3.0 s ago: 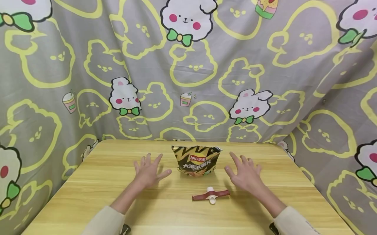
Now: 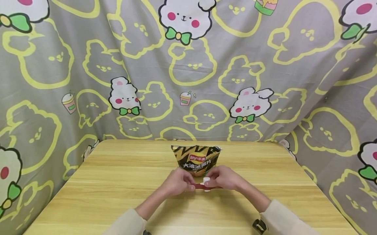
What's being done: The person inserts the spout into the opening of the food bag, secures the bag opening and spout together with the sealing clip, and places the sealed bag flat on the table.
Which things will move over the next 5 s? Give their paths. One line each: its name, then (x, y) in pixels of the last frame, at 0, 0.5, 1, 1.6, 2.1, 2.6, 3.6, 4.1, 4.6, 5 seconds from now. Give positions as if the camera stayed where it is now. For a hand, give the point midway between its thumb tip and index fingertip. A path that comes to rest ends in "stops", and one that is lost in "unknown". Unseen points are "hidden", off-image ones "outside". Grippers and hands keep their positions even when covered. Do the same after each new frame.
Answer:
left hand: (195, 190) (195, 188) (193, 188) (190, 187) (192, 186) (193, 187) (191, 185) stops

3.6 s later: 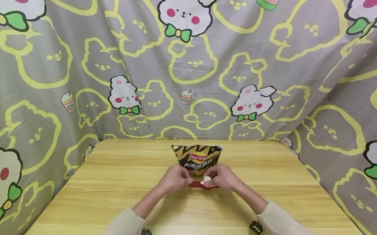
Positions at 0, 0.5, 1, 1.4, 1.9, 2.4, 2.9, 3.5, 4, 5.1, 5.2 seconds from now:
white plastic spout: (207, 181) (206, 180) (205, 180) (205, 180) (210, 178) (212, 175) (214, 173) (218, 168) (228, 154) (221, 143) (222, 143)
left hand: (192, 185) (192, 185) (191, 183) (190, 185) (189, 187) (191, 172) (201, 145) stops
right hand: (205, 184) (203, 183) (203, 183) (203, 181) (207, 179) (210, 176) (212, 174) (216, 169) (225, 154) (220, 144) (220, 145)

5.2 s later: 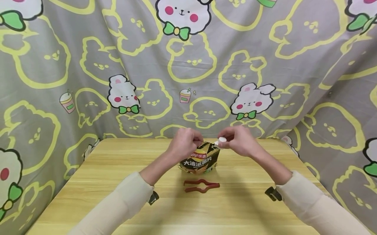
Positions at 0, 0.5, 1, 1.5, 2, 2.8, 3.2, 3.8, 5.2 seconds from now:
left hand: (201, 144) (201, 144) (200, 143) (200, 143) (198, 143) (199, 143) (198, 143) (199, 144) (193, 143)
right hand: (219, 143) (216, 144) (216, 142) (216, 142) (216, 141) (215, 144) (215, 144) (214, 145) (225, 154)

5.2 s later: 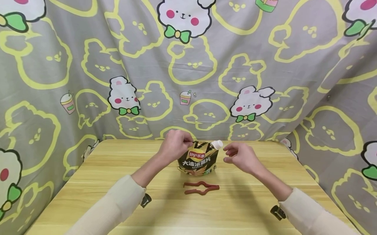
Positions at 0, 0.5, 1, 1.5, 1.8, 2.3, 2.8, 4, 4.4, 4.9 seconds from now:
red sealing clip: (202, 188) (202, 188) (201, 188) (200, 188) (199, 188) (199, 187) (202, 188) (216, 175) (224, 167) (235, 159)
right hand: (224, 156) (215, 179) (210, 189) (208, 191) (207, 190) (208, 193) (212, 192) (228, 180) (235, 173) (247, 166)

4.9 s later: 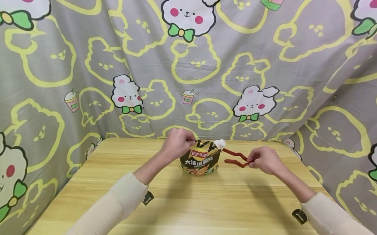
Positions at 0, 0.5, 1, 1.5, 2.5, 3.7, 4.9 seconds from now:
red sealing clip: (238, 159) (234, 153) (225, 149) (218, 145) (214, 144) stops
left hand: (195, 143) (195, 144) (195, 144) (196, 143) (196, 143) (196, 144) (205, 141)
right hand: (250, 166) (245, 162) (236, 158) (229, 155) (225, 151) stops

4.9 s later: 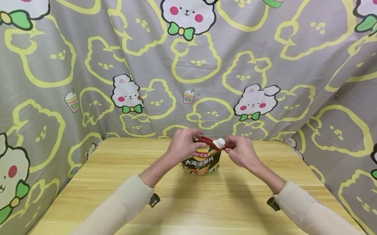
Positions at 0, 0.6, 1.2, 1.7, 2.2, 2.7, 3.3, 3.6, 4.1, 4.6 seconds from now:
red sealing clip: (214, 144) (216, 145) (214, 145) (214, 145) (214, 145) (213, 144) (214, 145) (215, 147) (218, 150) (219, 151)
left hand: (206, 140) (210, 142) (209, 142) (208, 142) (209, 142) (208, 141) (208, 142) (202, 145) (185, 149) (176, 158)
right hand: (226, 149) (222, 150) (217, 147) (215, 147) (215, 147) (215, 146) (215, 146) (217, 149) (225, 155) (232, 162)

